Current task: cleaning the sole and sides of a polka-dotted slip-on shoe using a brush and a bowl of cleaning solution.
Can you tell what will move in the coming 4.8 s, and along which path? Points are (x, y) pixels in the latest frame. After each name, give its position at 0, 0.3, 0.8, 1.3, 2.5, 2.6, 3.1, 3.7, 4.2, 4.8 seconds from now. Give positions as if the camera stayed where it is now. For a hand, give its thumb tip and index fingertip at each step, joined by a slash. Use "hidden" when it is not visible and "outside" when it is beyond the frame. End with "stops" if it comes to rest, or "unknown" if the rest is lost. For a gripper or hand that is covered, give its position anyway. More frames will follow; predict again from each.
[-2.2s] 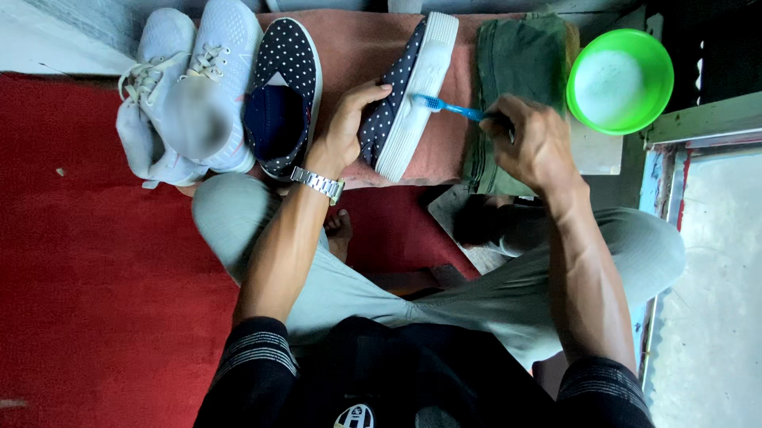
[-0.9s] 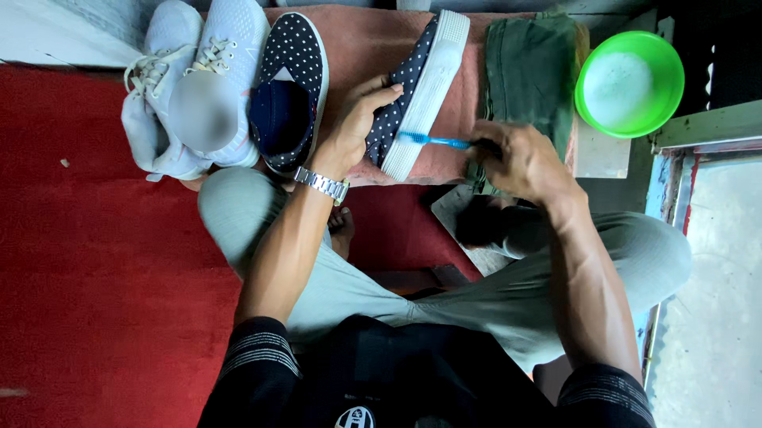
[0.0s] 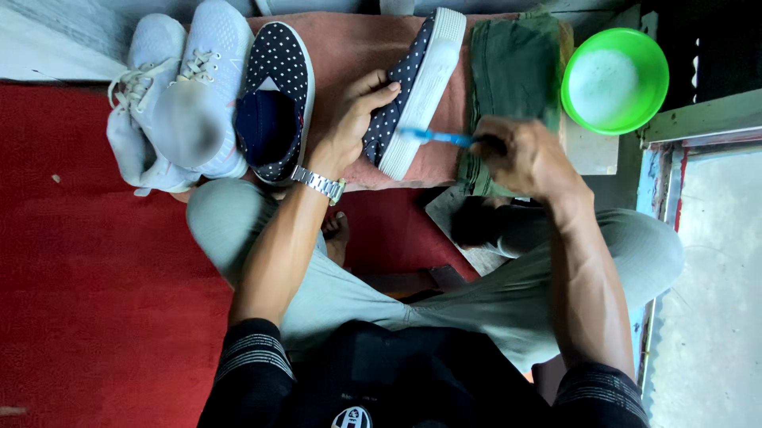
navy polka-dot slip-on shoe: (414, 93) (416, 104) (404, 117) (405, 119) (400, 126) stops
blue toothbrush: (452, 139) (452, 137) (462, 127) (453, 139) (483, 86) (476, 92) (488, 85) (481, 92) (487, 85) (490, 82)
left hand: (399, 88)/(396, 94) (400, 100)/(394, 107) (394, 111)/(402, 110) (392, 113)/(402, 107) (378, 114)/(388, 113) stops
right hand: (480, 151)/(482, 156) (482, 148)/(485, 152) (490, 142)/(483, 132) (484, 152)/(476, 144) (507, 111)/(509, 105) (501, 116)/(500, 107) (514, 110)/(514, 104) (504, 112)/(502, 104) (508, 106)/(506, 100) (511, 102)/(510, 95)

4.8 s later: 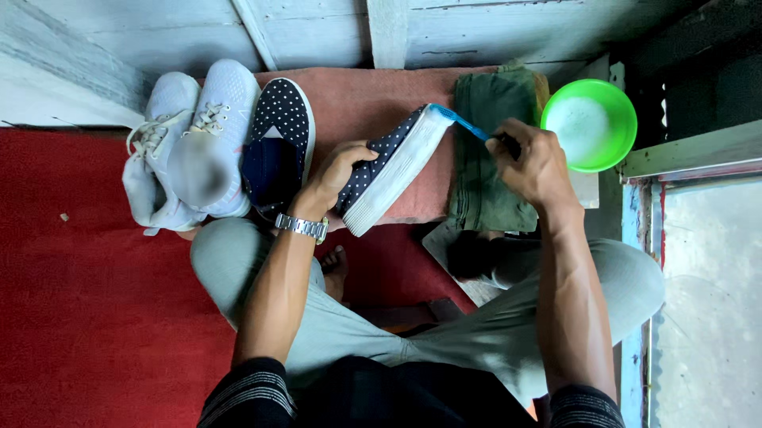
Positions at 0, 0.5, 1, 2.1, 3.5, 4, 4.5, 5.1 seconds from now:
blue toothbrush: (474, 130) (469, 132) (458, 146) (459, 146) (455, 150) stops
right hand: (493, 147)/(492, 141) (490, 152)/(490, 142) (480, 163)/(478, 153) (480, 165)/(480, 154) (477, 170)/(477, 158) (482, 170)/(479, 159) stops

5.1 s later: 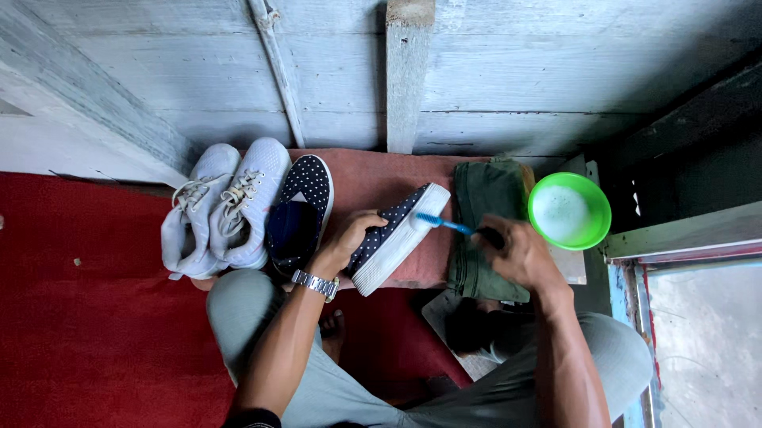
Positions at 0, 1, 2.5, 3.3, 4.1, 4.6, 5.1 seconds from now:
blue toothbrush: (457, 227) (462, 223) (458, 228) (461, 223) (467, 214) (466, 217) (468, 208)
right hand: (478, 245)/(479, 235) (481, 241)/(482, 233) (479, 246)/(479, 234) (480, 240)/(481, 234) (483, 232)/(485, 227) (480, 233)/(481, 225) (483, 222)/(483, 218)

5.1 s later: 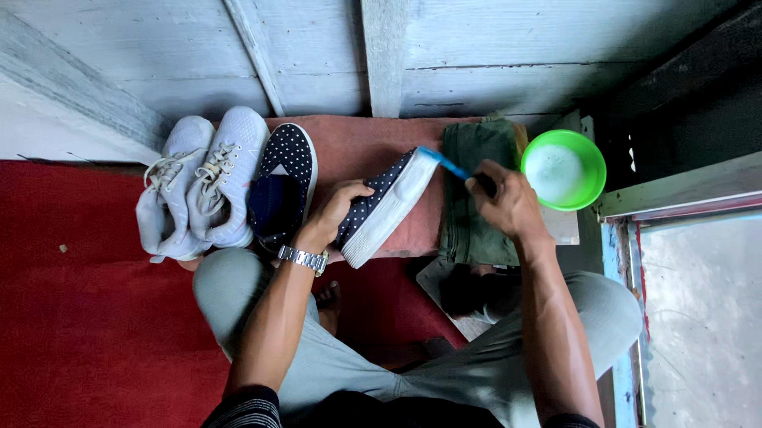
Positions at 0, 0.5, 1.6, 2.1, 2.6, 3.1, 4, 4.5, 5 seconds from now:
blue toothbrush: (457, 171) (460, 170) (461, 166) (456, 174) (455, 178) (441, 196) (431, 213) stops
right hand: (472, 185)/(473, 181) (474, 186)/(478, 182) (477, 185)/(479, 177) (472, 191)/(474, 185) (471, 196)/(469, 189) (444, 209)/(451, 221) (494, 226)/(526, 220) (499, 218)/(505, 203) (491, 182)/(489, 176)

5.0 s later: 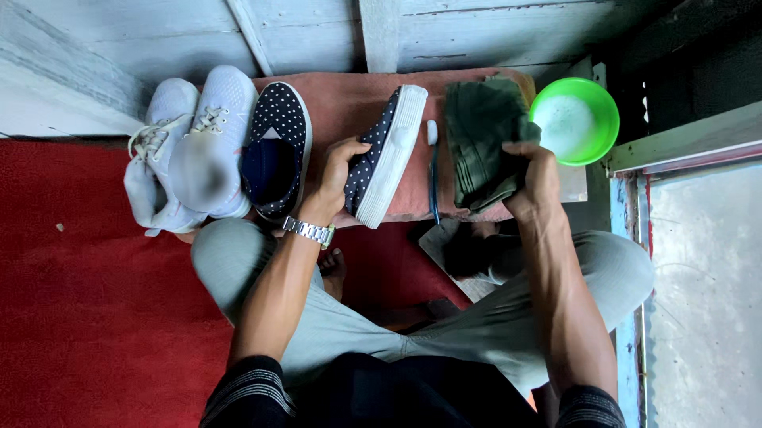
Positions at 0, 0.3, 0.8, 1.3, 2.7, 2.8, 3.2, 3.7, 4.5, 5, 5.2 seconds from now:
dark green folded cloth: (488, 143) (495, 100) (439, 107) (420, 85) (500, 146) (510, 93) (486, 104) (483, 133) stops
left hand: (369, 149)/(371, 147) (376, 151)/(375, 154) (375, 145)/(375, 154) (378, 143)/(379, 146) (371, 140)/(377, 142) (370, 141)/(377, 139) (376, 135)/(378, 138) (373, 138)/(374, 141) (375, 139)/(379, 141) (362, 126)/(370, 131) (368, 129)/(372, 134)
right hand: (498, 137)/(495, 131) (512, 101)/(516, 96) (436, 81)/(403, 75) (425, 124)/(401, 89) (542, 140)/(529, 119) (547, 92)/(548, 76) (503, 88)/(504, 87) (502, 136)/(511, 145) (503, 171)/(534, 177) (426, 185)/(444, 185) (428, 189)/(444, 189)

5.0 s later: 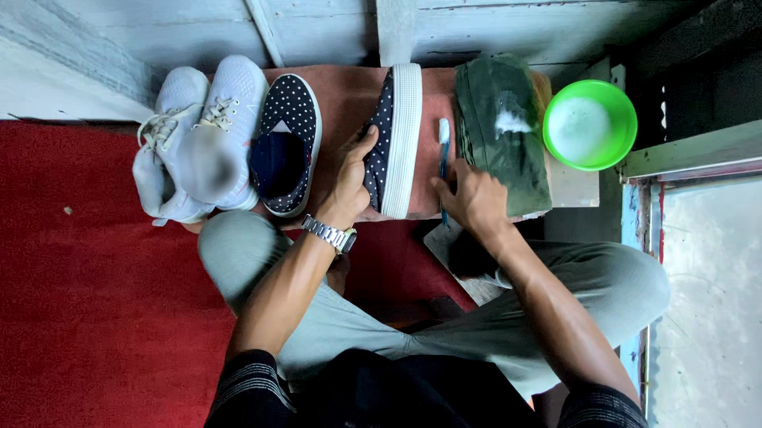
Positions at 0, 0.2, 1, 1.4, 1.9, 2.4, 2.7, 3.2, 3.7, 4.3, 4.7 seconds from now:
navy polka-dot slip-on shoe: (393, 140) (396, 143) (402, 150) (403, 149) (403, 150) (402, 153) (402, 151) (402, 151) (404, 150) (411, 144) (405, 145)
blue toothbrush: (443, 170) (446, 172) (462, 123) (448, 151) (453, 145) (452, 151) (451, 153) (449, 155) (446, 163) (466, 130) (455, 150)
left hand: (375, 120)/(383, 126) (381, 124)/(385, 129) (393, 132)/(392, 137) (394, 133)/(396, 135) (393, 133)/(393, 136) (393, 133)/(393, 137) (393, 132)/(391, 137) (392, 132)/(388, 144) (395, 134)/(397, 137) (406, 125)/(405, 136) (398, 128)/(398, 136)
right hand: (437, 183)/(455, 184) (439, 187)/(455, 188) (479, 134)/(480, 131) (465, 153)/(462, 152) (472, 150)/(470, 146) (477, 160)/(463, 157) (474, 158)/(466, 154) (474, 164)/(463, 159) (480, 175)/(463, 169) (481, 140)/(481, 134) (483, 161)/(468, 153)

